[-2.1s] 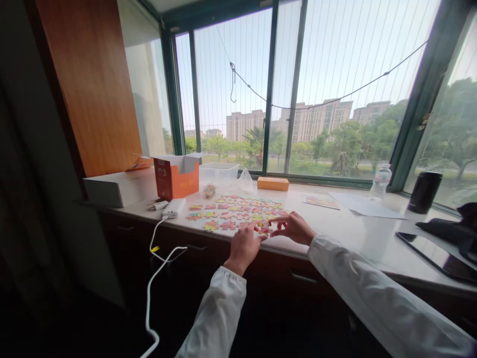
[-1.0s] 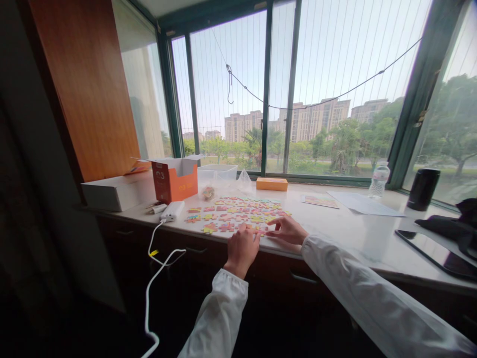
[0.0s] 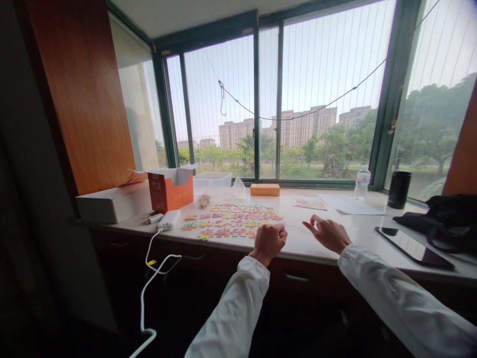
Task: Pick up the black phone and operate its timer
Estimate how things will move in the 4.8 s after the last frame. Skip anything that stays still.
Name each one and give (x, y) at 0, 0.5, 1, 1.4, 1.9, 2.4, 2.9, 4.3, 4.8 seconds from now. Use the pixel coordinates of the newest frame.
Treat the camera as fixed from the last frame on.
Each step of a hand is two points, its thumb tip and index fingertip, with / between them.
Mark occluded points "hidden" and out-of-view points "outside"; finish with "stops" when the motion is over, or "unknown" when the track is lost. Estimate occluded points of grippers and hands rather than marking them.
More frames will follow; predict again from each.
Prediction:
black smartphone: (412, 248) (412, 248) (412, 248) (412, 248) (412, 248) (412, 248) (412, 248) (402, 240) (381, 269)
right hand: (304, 223)/(312, 227) (355, 234)/(360, 246) (355, 233)/(357, 240) (355, 233)/(358, 244) (355, 233)/(358, 247) (353, 230)/(358, 246) (358, 230)/(364, 248) (399, 244)/(424, 240) unknown

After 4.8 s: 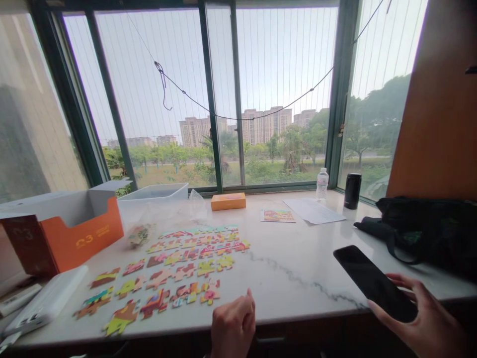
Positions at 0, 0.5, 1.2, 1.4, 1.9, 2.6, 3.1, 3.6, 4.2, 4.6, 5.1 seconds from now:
black smartphone: (365, 310) outside outside outside outside outside outside outside outside outside outside
left hand: (252, 300)/(246, 330) outside outside outside outside outside outside outside outside outside outside

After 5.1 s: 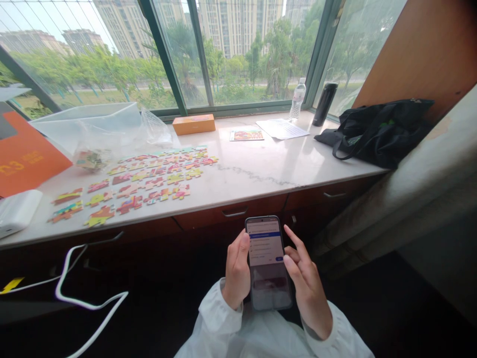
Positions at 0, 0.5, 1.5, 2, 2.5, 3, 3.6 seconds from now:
black smartphone: (268, 262) (267, 262) (268, 261) (267, 262) (268, 264) (264, 257) (262, 251)
right hand: (289, 256)/(287, 228) (290, 255)/(285, 228) (288, 255)/(284, 229) (288, 255)/(283, 229) (287, 250)/(283, 226) (277, 252)/(274, 231) (264, 265)/(271, 230)

